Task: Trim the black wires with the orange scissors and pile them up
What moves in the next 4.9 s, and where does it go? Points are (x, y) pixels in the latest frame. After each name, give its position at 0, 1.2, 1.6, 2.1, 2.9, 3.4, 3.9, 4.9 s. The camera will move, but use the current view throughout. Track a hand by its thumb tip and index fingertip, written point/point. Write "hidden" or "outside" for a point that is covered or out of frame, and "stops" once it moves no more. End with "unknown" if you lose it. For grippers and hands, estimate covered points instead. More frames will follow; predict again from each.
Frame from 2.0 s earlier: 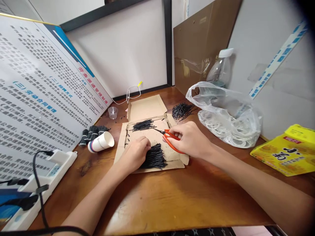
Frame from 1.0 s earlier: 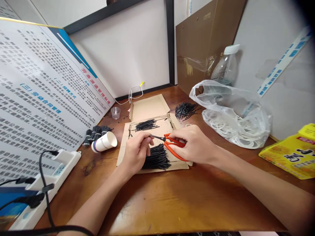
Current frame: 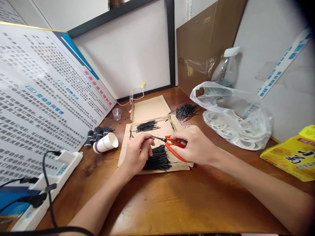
right hand: (168, 143)/(176, 150) (168, 143)/(180, 150) (168, 143)/(181, 149) stops

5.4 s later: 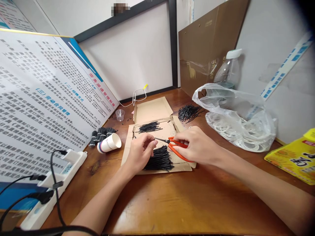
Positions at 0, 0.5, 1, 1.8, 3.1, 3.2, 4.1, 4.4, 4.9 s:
orange-handled scissors: (173, 144) (174, 140) (175, 138) (175, 139) (172, 145) (172, 145) (173, 144) (173, 144) (174, 140)
left hand: (157, 141)/(154, 145) (154, 142)/(150, 144) (149, 142)/(150, 142) (149, 144)/(151, 146) (153, 140)/(155, 147) (154, 140)/(155, 147) (158, 141)/(156, 144) (158, 141)/(157, 145) (149, 143)/(147, 144)
right hand: (171, 144)/(184, 150) (172, 140)/(183, 147) (173, 138)/(182, 145) (172, 141)/(182, 146) (170, 144)/(181, 150) (169, 145)/(181, 150) (170, 143)/(180, 150) (170, 143)/(182, 149) (172, 140)/(182, 146)

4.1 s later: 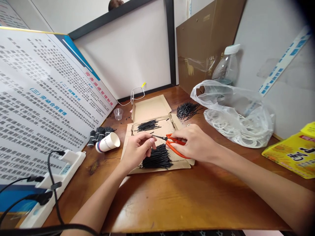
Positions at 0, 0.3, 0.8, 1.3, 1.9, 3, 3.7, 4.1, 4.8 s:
left hand: (156, 139)/(155, 142) (156, 139)/(155, 143) (148, 141)/(146, 142) (147, 136)/(150, 137) (151, 141)/(153, 143) (152, 138)/(154, 139) stops

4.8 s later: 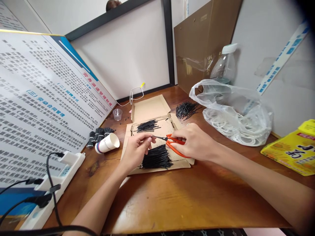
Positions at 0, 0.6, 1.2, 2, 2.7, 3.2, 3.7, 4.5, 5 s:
orange-handled scissors: (171, 142) (170, 142) (171, 142) (171, 139) (173, 134) (173, 137) stops
short black wire: hidden hidden hidden hidden hidden hidden (156, 145) (155, 141) (149, 133)
left hand: (152, 138)/(155, 141) (153, 138)/(156, 142) (155, 139)/(157, 141) (149, 138)/(154, 140) (143, 135)/(148, 132) (148, 140)/(151, 140) (149, 145)/(151, 148) (151, 143)/(153, 147) (151, 139)/(150, 137)
right hand: (169, 141)/(182, 146) (167, 142)/(180, 147) (169, 141)/(180, 148) (169, 138)/(180, 145) (170, 134)/(184, 140) (172, 137)/(181, 142) (171, 137)/(180, 143) (173, 137)/(184, 141) (170, 140)/(179, 144)

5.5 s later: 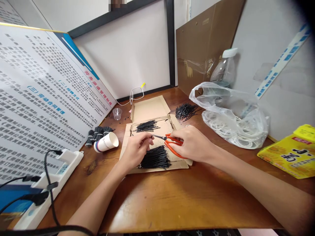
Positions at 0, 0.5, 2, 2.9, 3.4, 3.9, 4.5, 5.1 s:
right hand: (168, 141)/(176, 147) (168, 141)/(179, 146) (170, 138)/(181, 142) (170, 140)/(181, 144) (169, 141)/(179, 146) stops

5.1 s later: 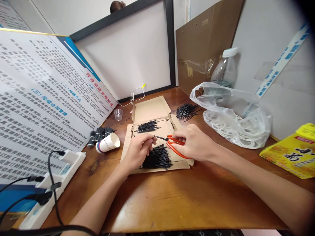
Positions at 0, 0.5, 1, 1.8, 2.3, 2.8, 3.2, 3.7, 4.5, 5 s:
short black wire: (154, 137) (154, 137) (153, 137) (149, 137) (149, 142) hidden hidden hidden hidden hidden
short black wire: hidden hidden hidden hidden hidden hidden (156, 143) (153, 135) (150, 138) (149, 143)
left hand: (152, 139)/(156, 144) (153, 139)/(155, 143) (153, 139)/(155, 143) (149, 138)/(150, 140) (147, 143)/(149, 142) (152, 146)/(153, 149) (149, 144)/(151, 146) (152, 138)/(155, 140) (149, 140)/(152, 140) (146, 143)/(148, 142)

